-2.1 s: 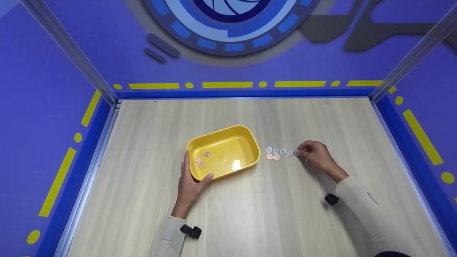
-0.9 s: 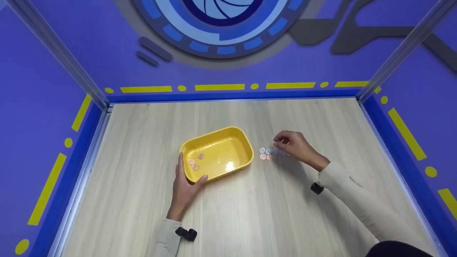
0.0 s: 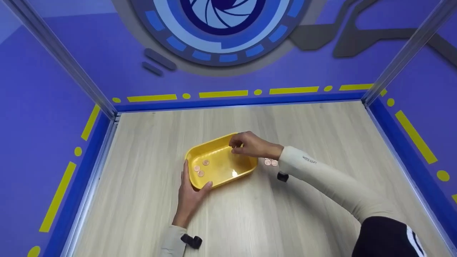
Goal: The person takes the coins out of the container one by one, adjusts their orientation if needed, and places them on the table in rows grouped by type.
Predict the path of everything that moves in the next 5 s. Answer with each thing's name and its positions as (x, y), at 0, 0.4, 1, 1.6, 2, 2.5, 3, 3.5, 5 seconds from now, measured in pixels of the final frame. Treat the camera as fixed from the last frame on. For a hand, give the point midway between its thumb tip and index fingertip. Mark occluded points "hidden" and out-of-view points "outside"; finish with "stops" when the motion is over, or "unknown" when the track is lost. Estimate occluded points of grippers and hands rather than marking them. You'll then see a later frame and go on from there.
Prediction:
copper coin: (206, 163) (206, 163) (206, 163) (204, 160) (204, 160) (213, 159) (222, 158) (241, 153) (279, 164)
right hand: (234, 153) (224, 157) (214, 162) (206, 165) (208, 166) (213, 167) (226, 160) (243, 155) (282, 165)

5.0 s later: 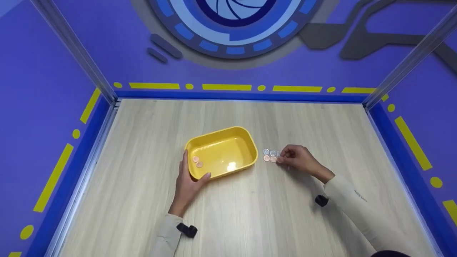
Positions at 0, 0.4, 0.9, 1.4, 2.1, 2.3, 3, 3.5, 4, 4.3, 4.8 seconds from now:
right hand: (281, 162) (283, 164) (281, 161) (279, 158) (258, 145) (249, 145) (226, 153) (214, 161) (207, 164) (203, 167) (203, 166)

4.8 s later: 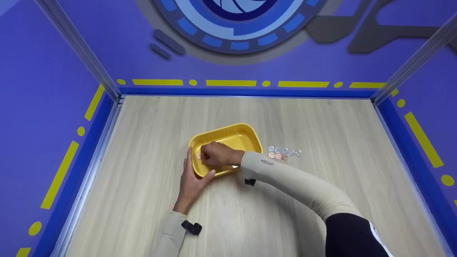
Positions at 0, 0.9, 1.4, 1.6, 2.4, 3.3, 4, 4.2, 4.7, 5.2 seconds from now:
copper coin: (204, 161) (234, 164) (252, 166) (259, 168) (283, 166) (288, 157) (292, 158) stops
right hand: (207, 163) (237, 166) (255, 168) (261, 170) (286, 168) (290, 159) (294, 159) (293, 160) (292, 147) (267, 145)

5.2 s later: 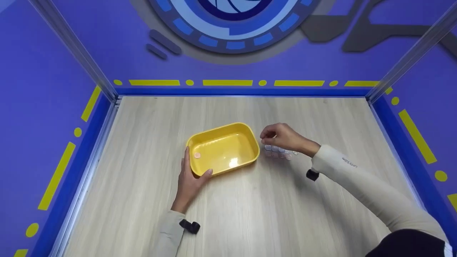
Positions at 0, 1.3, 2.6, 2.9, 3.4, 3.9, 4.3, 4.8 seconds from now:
copper coin: (197, 155) (197, 155) (196, 154) (200, 151) (207, 146) (221, 140) (231, 138) (246, 139)
right hand: (263, 143) (221, 149) (199, 160) (201, 161) (209, 151) (223, 143) (233, 142) (248, 141)

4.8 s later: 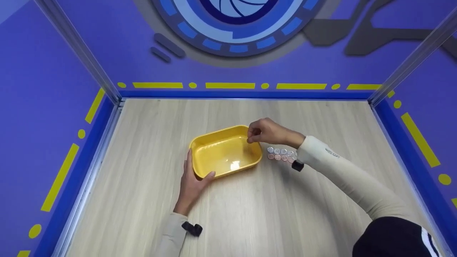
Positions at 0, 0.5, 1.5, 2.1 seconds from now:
copper coin: (249, 141) (264, 144) (296, 159) (298, 161)
right hand: (251, 144) (266, 147) (298, 160) (301, 163)

